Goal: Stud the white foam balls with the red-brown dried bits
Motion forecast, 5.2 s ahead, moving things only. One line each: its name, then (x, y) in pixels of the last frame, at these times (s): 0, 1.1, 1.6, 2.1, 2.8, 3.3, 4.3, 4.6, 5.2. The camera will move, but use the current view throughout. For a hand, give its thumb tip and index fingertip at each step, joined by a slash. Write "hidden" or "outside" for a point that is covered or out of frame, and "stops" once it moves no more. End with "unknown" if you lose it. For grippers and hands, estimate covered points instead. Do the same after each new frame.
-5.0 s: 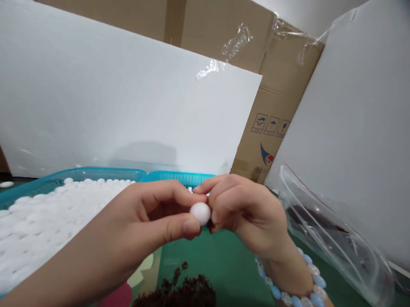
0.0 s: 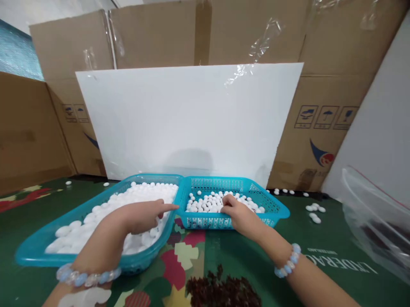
white foam ball: hidden (184, 170) (206, 179) (213, 188) (212, 185) (228, 196) (224, 197) (227, 198) (231, 206)
red-brown dried bit: hidden hidden hidden hidden (247, 188) (240, 202) (231, 201) (233, 201) (237, 208)
left hand: (149, 221)/(175, 211) (188, 175)/(192, 166) (205, 184)/(209, 170) (214, 191)/(216, 189) (216, 192)/(216, 178) (225, 195)/(234, 184) (224, 198)/(232, 199) (227, 198)/(234, 203) (232, 207)/(235, 216)

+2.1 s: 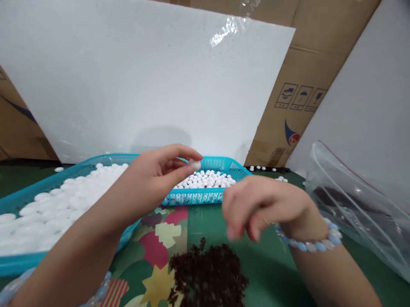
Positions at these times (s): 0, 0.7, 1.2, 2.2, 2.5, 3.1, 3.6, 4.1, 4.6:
white foam ball: (195, 165) (194, 159) (218, 168) (209, 172) (213, 174) (218, 182) (223, 184) hidden hidden
red-brown dried bit: hidden (238, 159) (235, 175) (217, 176) (220, 176) (225, 184) hidden hidden hidden
left hand: (196, 167)/(199, 166) (200, 166)/(200, 150) (213, 167)/(227, 150) (209, 174)/(218, 174) (213, 174)/(221, 178) (219, 183)/(222, 193) (225, 184)/(216, 183) unknown
right hand: (229, 231)/(227, 222) (234, 164)/(247, 154) (241, 178)/(257, 172) (214, 176)/(224, 178) (220, 172)/(232, 186) (222, 179)/(238, 189) (233, 177)/(212, 187) (217, 172)/(216, 161) (188, 267)/(180, 254)

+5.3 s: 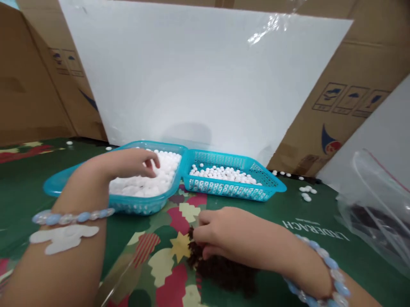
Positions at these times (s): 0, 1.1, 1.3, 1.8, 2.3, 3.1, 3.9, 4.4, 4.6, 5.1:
white foam ball: hidden (231, 151) (235, 149) (251, 146) (253, 150) (236, 154) (249, 158) (262, 161) (262, 160) (271, 151)
red-brown dried bit: hidden (252, 157) (260, 155) (263, 151) (261, 160) (244, 160) (254, 165) (274, 168) (273, 164) (279, 157)
left hand: (157, 176)/(159, 173) (239, 153)/(236, 149) (239, 148)/(239, 146) (255, 146)/(255, 144) (257, 150)/(255, 151) (238, 156)/(239, 148) (257, 157)/(249, 162) (269, 162)/(259, 170) (269, 165)/(260, 168) (273, 152)/(285, 151)
right hand: (203, 253)/(204, 249) (252, 158)/(248, 157) (263, 155)/(260, 156) (266, 151)/(265, 159) (264, 163)/(268, 167) (248, 157)/(247, 166) (256, 160)/(257, 169) (282, 163)/(276, 175) (285, 159)/(279, 170) (280, 158)/(284, 160)

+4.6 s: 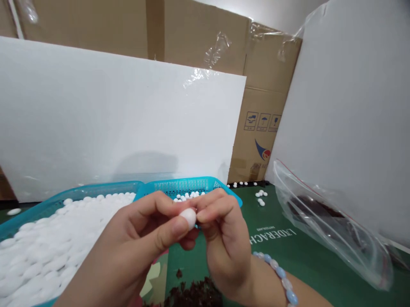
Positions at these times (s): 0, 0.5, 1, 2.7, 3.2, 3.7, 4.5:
white foam ball: (188, 218) (193, 207) (181, 211) hidden hidden (224, 155) hidden
red-brown dried bit: (197, 223) (203, 208) (191, 217) hidden hidden hidden hidden
left hand: (197, 220)/(188, 227) (199, 203)/(202, 207) (187, 208)/(186, 206) unknown
right hand: (207, 212)/(202, 228) (208, 206)/(205, 214) (191, 220)/(196, 226) unknown

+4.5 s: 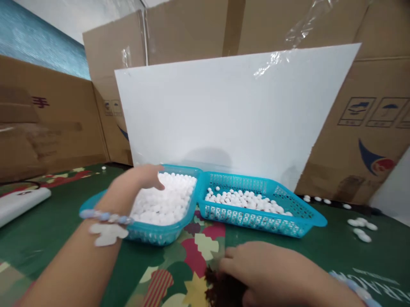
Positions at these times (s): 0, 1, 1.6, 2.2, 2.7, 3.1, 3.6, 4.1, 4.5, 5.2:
white foam ball: hidden (168, 154) (232, 157) (243, 169) (265, 175) (262, 174) (266, 177) (274, 175) (277, 177) (278, 190)
red-brown dried bit: hidden hidden hidden hidden (280, 185) (274, 184) (279, 186) (284, 182) (293, 183) (290, 199)
left hand: (164, 184)/(163, 172) (172, 159)/(169, 154) (236, 160)/(234, 153) (248, 176)/(254, 170) (266, 179)/(274, 163) (266, 177)/(279, 173) (269, 177)/(283, 176) (279, 174)/(292, 175) (279, 181)/(279, 186) (281, 192)/(281, 200)
right hand: (245, 301)/(223, 277) (239, 289)/(232, 287) (264, 295)/(267, 291) (279, 213)/(288, 224) (279, 188)/(289, 192) (281, 185)/(281, 189) (280, 187)/(281, 193) (281, 179)/(287, 188) (300, 179)/(302, 192) (285, 195)/(316, 213)

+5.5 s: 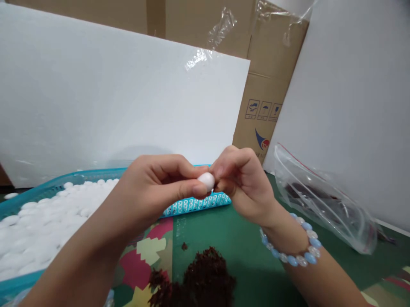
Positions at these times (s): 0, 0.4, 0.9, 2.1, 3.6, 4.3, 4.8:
white foam ball: (206, 181) (209, 186) (205, 188) (188, 172) (275, 98) (211, 153) (205, 149)
red-brown dried bit: (215, 184) hidden hidden (198, 171) hidden hidden (205, 151)
left hand: (209, 182)/(212, 185) (213, 191)/(213, 190) (207, 192)/(206, 197) (190, 183)/(183, 165) (79, 194)/(65, 210) (110, 199)/(93, 202) (117, 200)/(112, 191)
right hand: (210, 176)/(230, 189) (218, 181)/(228, 186) (213, 181)/(198, 189) (200, 174)/(189, 174) (262, 117)/(262, 100) (219, 138)/(209, 141) (212, 134)/(214, 146)

